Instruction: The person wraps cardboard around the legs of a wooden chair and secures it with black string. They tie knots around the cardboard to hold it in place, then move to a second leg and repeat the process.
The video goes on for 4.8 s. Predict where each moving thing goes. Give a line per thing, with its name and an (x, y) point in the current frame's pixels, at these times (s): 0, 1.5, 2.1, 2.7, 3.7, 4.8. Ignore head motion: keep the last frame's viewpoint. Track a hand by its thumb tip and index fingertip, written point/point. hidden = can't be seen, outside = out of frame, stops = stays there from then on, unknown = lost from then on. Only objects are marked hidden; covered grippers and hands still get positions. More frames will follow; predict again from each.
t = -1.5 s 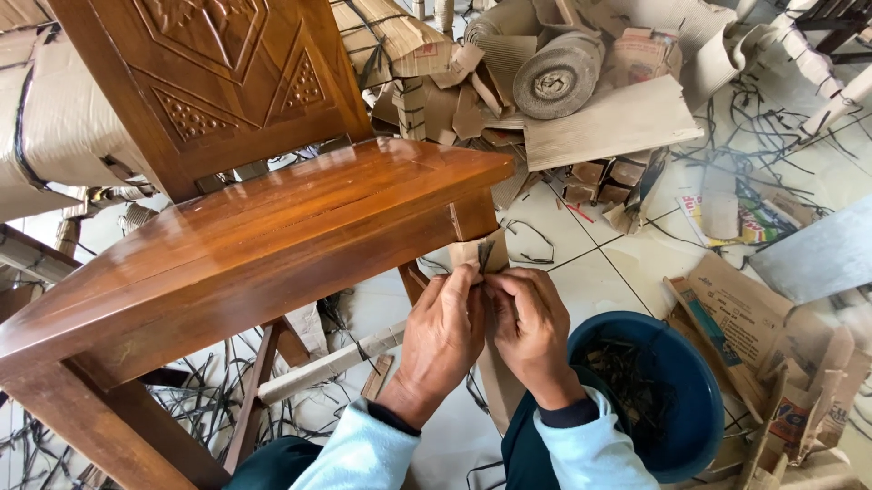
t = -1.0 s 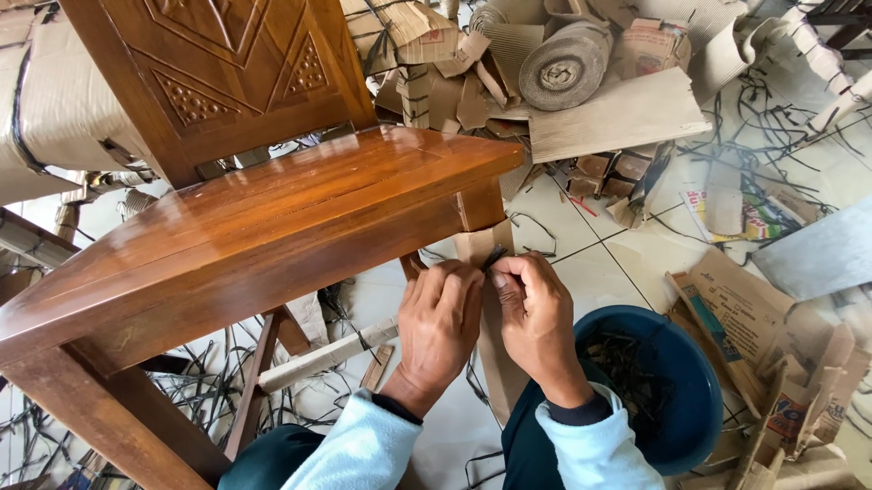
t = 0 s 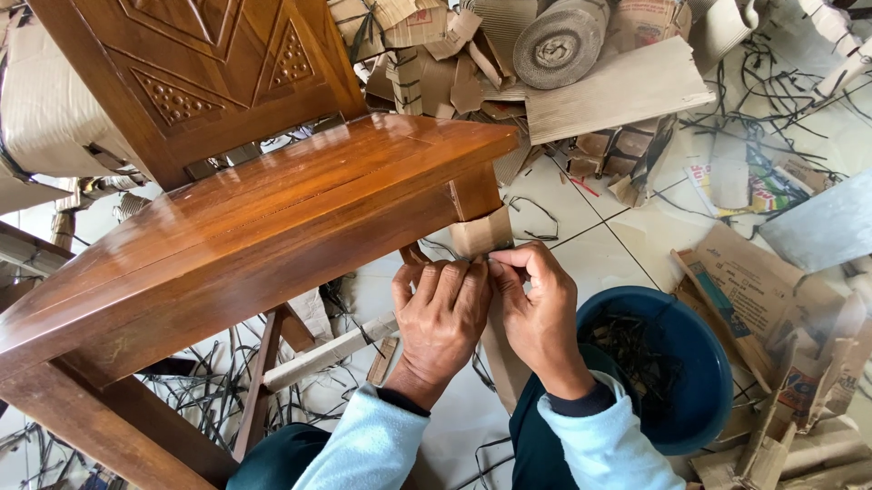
left hand: (481, 265)/(479, 272) (465, 282)/(466, 283) (490, 254)/(485, 257) (489, 270)/(502, 266) (476, 272)/(486, 273) (525, 371)/(472, 326)
right hand: (495, 259)/(495, 256) (500, 268)/(507, 274) (504, 267)/(505, 273) (512, 268)/(507, 275) (531, 273)/(524, 295) (481, 361)/(516, 314)

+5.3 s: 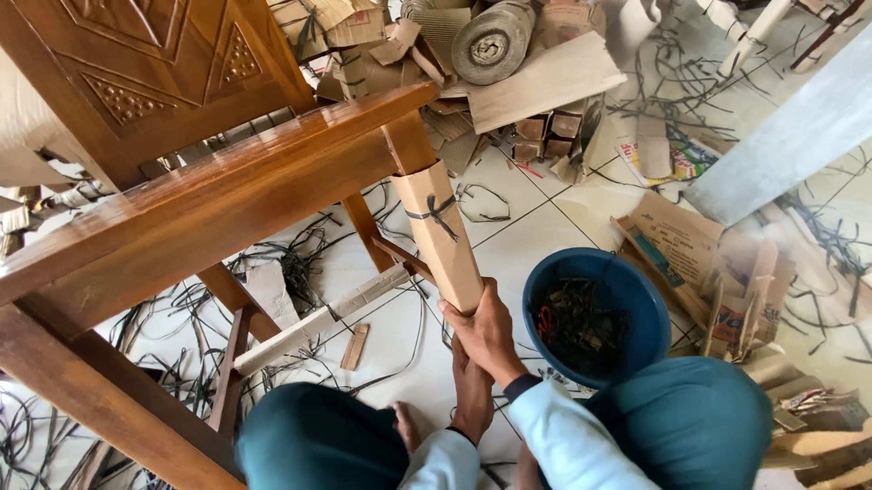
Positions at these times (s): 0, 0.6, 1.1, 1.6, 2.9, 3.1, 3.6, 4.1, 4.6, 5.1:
thin black string: hidden hidden hidden hidden (592, 274) (623, 269) (573, 247) (535, 255) (525, 258) (512, 268)
left hand: (474, 325)/(463, 311) (448, 328)/(466, 330) (493, 296)/(453, 284) (488, 302)/(466, 287) (485, 313)/(461, 295) (494, 306)/(465, 287) (489, 303)/(479, 287) (537, 270)/(538, 270) (529, 266)/(532, 268) (520, 267)/(521, 274)
right hand: (438, 303)/(472, 283) (453, 329)/(465, 306) (476, 324)/(473, 301) (511, 329)/(497, 326) (597, 271)/(593, 275) (628, 248)/(627, 253) (587, 241)/(585, 238) (540, 267)/(533, 266) (537, 266)/(530, 258) (522, 282)/(521, 294)

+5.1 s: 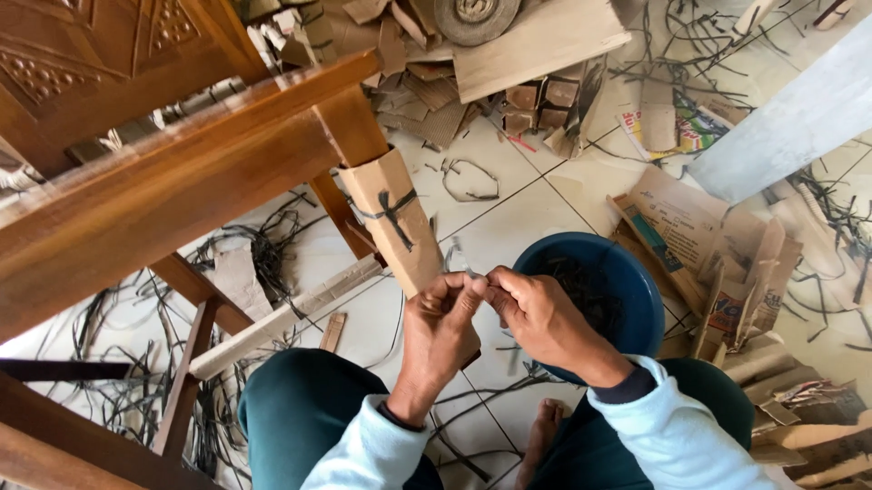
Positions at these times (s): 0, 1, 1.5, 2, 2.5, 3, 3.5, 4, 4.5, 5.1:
thin black string: (477, 276) (443, 272) (456, 273) (397, 285) (399, 293) (440, 320) (440, 321) (440, 323) (439, 331) (440, 339)
left hand: (484, 279)/(486, 284) (391, 276)/(400, 292) (407, 278)/(401, 240) (398, 267)/(408, 264) (402, 293)/(408, 296) (433, 325)/(435, 335) (424, 319)/(426, 332) (428, 335)/(432, 346) (431, 342)/(435, 339) (433, 343)/(425, 335)
right hand: (489, 292)/(487, 305) (501, 261)/(496, 277) (455, 268)/(441, 272) (455, 276)/(446, 286) (456, 277)/(456, 286) (463, 320)/(464, 336) (432, 338)/(432, 352) (429, 353)/(427, 368) (444, 366)/(437, 371) (446, 334)/(445, 342)

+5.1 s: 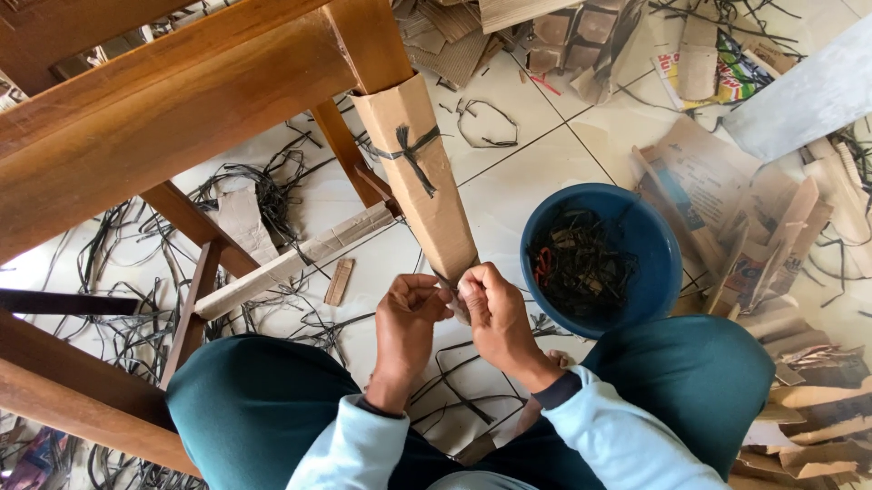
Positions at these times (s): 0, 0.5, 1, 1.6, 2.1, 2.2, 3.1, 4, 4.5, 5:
thin black string: (454, 287) (458, 289) (455, 285) (509, 244) (578, 276) hidden hidden hidden hidden hidden
thin black string: hidden hidden hidden hidden hidden (604, 260) (569, 172) (474, 224) (478, 223) (439, 274)
left hand: (446, 291)/(438, 283) (452, 294)/(459, 298) (455, 290)/(457, 295) (435, 277)/(435, 278) (479, 237)/(419, 227) (481, 239)/(420, 220) (413, 236)/(426, 219) (419, 230)/(428, 234) (424, 219)/(441, 224) (429, 268)/(438, 276)
right hand: (462, 282)/(460, 291) (474, 294)/(470, 304) (463, 282)/(457, 289) (527, 258)/(525, 259) (578, 270)/(576, 288) (609, 260)/(598, 259) (564, 190)/(561, 195) (460, 229)/(490, 237) (482, 225)/(484, 230) (486, 250)/(495, 258)

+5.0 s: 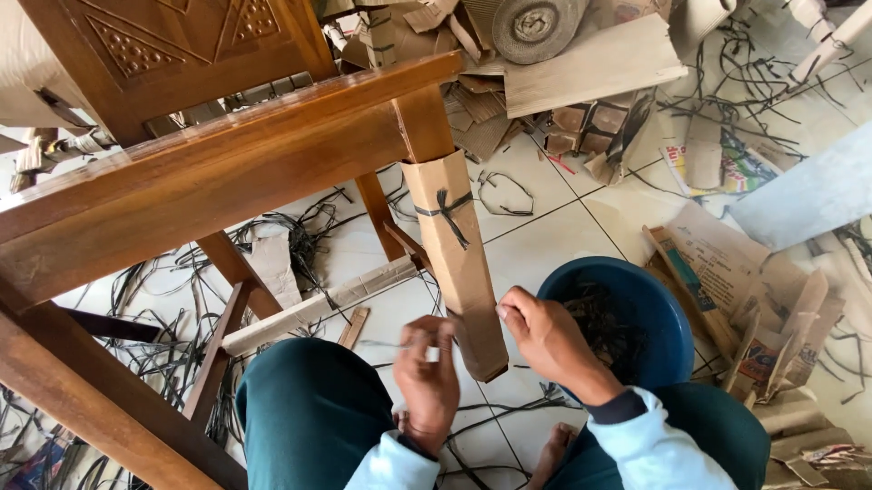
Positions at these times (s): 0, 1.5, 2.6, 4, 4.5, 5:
thin black string: (456, 331) (477, 314) (458, 330) (469, 329) (479, 327) (486, 328)
left hand: (449, 324)/(456, 332) (475, 324)/(484, 323) (441, 302)/(448, 314) (472, 326)/(463, 338) (467, 330)/(476, 340) (480, 331)/(481, 338)
right hand: (502, 312)/(510, 321) (486, 318)/(475, 305) (479, 330)/(474, 334) (474, 326)/(481, 350) (499, 335)/(494, 353) (497, 343)/(502, 359)

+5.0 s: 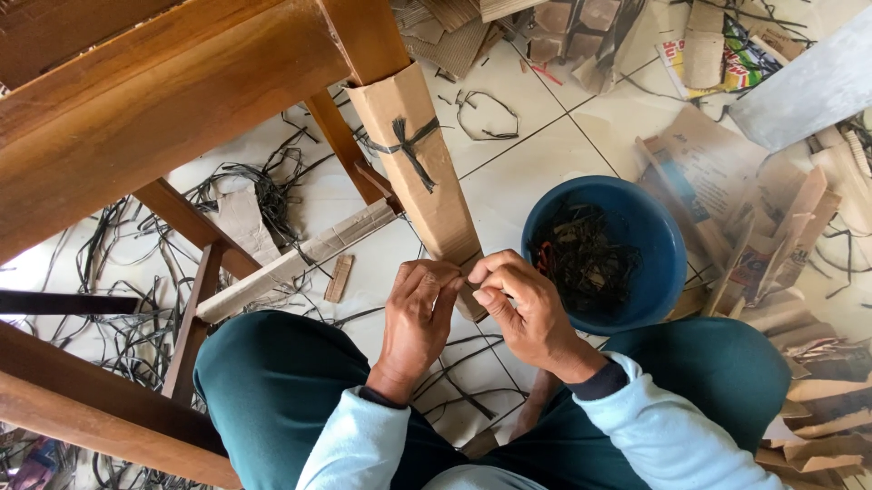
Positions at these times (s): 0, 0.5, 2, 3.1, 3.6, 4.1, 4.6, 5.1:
thin black string: (466, 272) (467, 269) (441, 267) (456, 261) (452, 259) (445, 264) stops
left hand: (460, 276)/(462, 283) (464, 284)/(467, 277) (442, 284)/(431, 262) (442, 283)/(437, 274) (442, 284)/(437, 274) (437, 280)/(433, 270) (436, 282)/(455, 287) (444, 280)/(452, 282)
right hand: (479, 288)/(485, 303) (471, 293)/(482, 308) (451, 279)/(443, 277) (453, 272)/(449, 268) (452, 271)/(452, 268) (449, 279)/(445, 275) (452, 273)/(451, 278) (454, 270)/(452, 279)

